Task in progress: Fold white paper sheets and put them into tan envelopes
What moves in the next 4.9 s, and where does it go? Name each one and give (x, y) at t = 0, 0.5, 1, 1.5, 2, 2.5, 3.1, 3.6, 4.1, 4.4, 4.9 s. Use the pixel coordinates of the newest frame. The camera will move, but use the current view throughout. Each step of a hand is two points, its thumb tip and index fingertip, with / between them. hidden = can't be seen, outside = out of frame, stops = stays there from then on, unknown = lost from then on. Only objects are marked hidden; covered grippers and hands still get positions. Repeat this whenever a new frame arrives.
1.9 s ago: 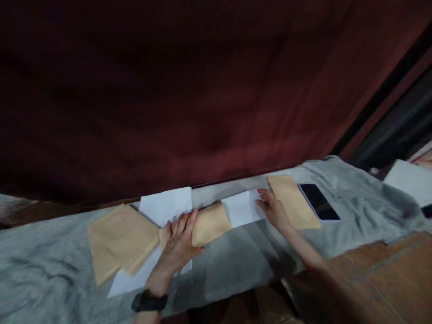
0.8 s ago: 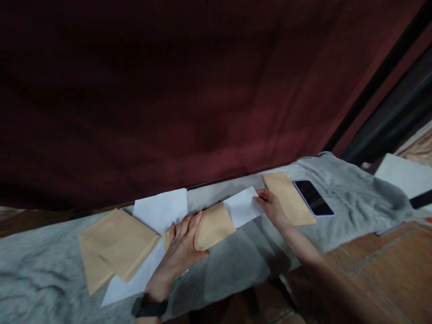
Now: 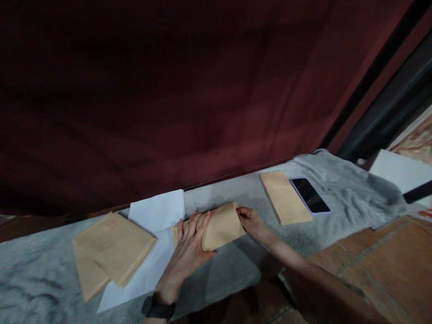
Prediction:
tan envelope: (211, 229) (213, 228) (221, 199) (214, 206) (225, 222) (225, 220) (226, 222) stops
left hand: (209, 247)/(208, 214) (209, 248)/(208, 214) (202, 222)/(186, 207) (223, 230)/(217, 222) (229, 245)/(224, 233) (227, 233)/(226, 220) (241, 209)/(239, 200) (236, 205)/(235, 194) (234, 223)/(237, 207) (239, 231)/(240, 216) (255, 254)/(248, 234)
right hand: (234, 216)/(233, 221) (236, 213)/(237, 205) (241, 211)/(238, 206) (235, 224)/(233, 217) (230, 229)/(224, 212) (229, 236)/(223, 218) (227, 236)/(222, 220) (226, 265)/(221, 240) (234, 243)/(233, 252) (237, 217)/(231, 227) (236, 216)/(230, 205)

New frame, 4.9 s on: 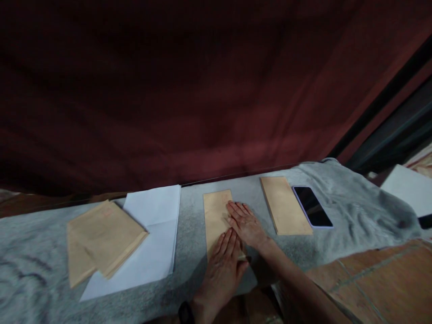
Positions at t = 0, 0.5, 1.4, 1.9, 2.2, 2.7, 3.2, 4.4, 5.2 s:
left hand: (246, 262)/(241, 240) (248, 275)/(248, 252) (247, 275)/(249, 255) (245, 274)/(248, 257) (244, 275)/(248, 257) (230, 264)/(233, 250) (218, 245)/(222, 231) (222, 256)/(229, 233) (215, 250)/(217, 230)
right hand: (231, 220)/(226, 206) (231, 224)/(229, 208) (233, 226)/(231, 212) (233, 225)/(231, 211) (233, 226)/(231, 211) (236, 238)/(231, 219) (235, 250)/(229, 231) (231, 254)/(225, 254) (235, 252)/(229, 229)

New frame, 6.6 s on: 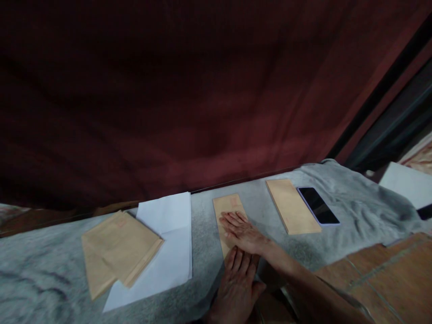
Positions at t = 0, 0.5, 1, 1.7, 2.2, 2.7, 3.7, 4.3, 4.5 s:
tan envelope: (233, 226) (232, 228) (233, 228) (234, 227) (233, 225) (232, 226) (240, 218) (236, 230) (236, 230)
left hand: (264, 285)/(258, 254) (264, 286)/(260, 252) (263, 286)/(260, 254) (253, 273)/(256, 254) (233, 258)/(230, 236) (236, 250)/(217, 228) (241, 250)/(236, 233) (229, 256)/(223, 235) (238, 261)/(240, 243)
right hand: (225, 234)/(220, 221) (229, 215)/(231, 202) (238, 228)/(235, 212) (248, 252)/(241, 232) (254, 251)/(243, 233) (253, 248)/(242, 233) (245, 236)/(238, 225) (237, 249)/(230, 233) (237, 237)/(230, 228)

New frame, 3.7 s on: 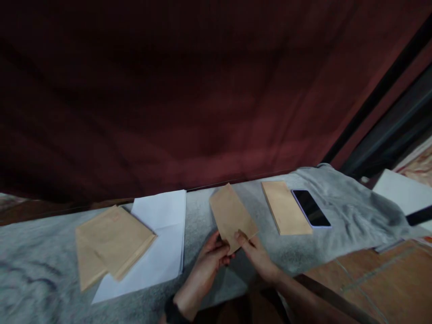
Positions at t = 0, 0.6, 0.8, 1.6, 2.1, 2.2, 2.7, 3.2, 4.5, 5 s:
tan envelope: (232, 217) (228, 229) stops
left hand: (232, 248)/(228, 232) (220, 255)/(215, 234) (228, 259)/(231, 242) (249, 303)/(251, 259) (252, 306)/(251, 259) (251, 305)/(252, 259) (246, 306)/(252, 261) (233, 282)/(242, 278) (230, 227)/(233, 216) (230, 266)/(225, 242)
right hand: (236, 235)/(231, 224) (228, 247)/(222, 232) (228, 235)/(223, 227) (226, 210)/(227, 199) (219, 221)/(216, 207) (218, 224)/(214, 211) (223, 239)/(214, 226) (228, 257)/(217, 244) (225, 270)/(218, 257) (231, 268)/(223, 249)

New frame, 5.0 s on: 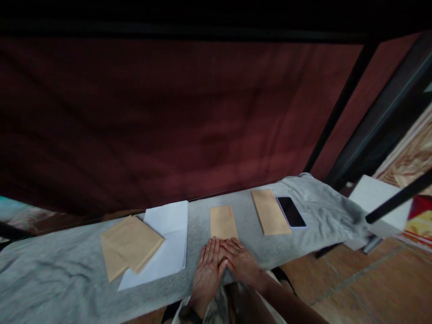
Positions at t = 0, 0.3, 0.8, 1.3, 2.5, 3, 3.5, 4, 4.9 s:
tan envelope: (225, 232) (224, 231) (223, 230) (223, 230) (224, 232) (224, 230) (247, 219) (269, 210) (270, 212)
left hand: (224, 262)/(220, 242) (223, 260)/(220, 242) (242, 226)/(237, 214) (234, 242)/(234, 228) (233, 274)/(234, 252) (231, 269)/(228, 246) (229, 264)/(223, 244) (231, 266)/(226, 244) (179, 268)/(178, 260)
right hand: (224, 263)/(218, 248) (234, 272)/(227, 257) (233, 273)/(226, 257) (234, 272)/(228, 259) (236, 252)/(231, 238) (242, 250)/(238, 245) unknown

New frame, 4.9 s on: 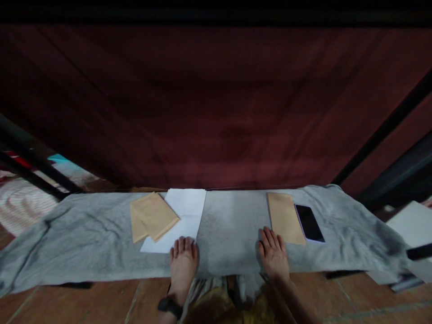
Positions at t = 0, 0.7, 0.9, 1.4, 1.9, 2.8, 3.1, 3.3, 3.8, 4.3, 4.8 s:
white paper sheet: (181, 216) (187, 218) (190, 221) (228, 225) (233, 224) stops
left hand: (189, 247)/(189, 239) (185, 252)/(187, 247) (199, 247)/(202, 238) (247, 262)/(251, 251) (229, 251)/(222, 234) (243, 227)/(239, 214) (235, 210)/(232, 200) (231, 204)/(229, 195) (231, 239)/(233, 225) (225, 255)/(230, 241) (225, 255)/(229, 241)
right hand: (261, 245)/(260, 232) (262, 245)/(260, 232) (262, 244)/(260, 232) (253, 239)/(249, 232) (258, 237)/(254, 228) (246, 243)/(246, 228) (246, 243)/(246, 228) (245, 243)/(246, 228) (245, 243)/(246, 228) (232, 238)/(232, 226) (229, 240)/(227, 228)

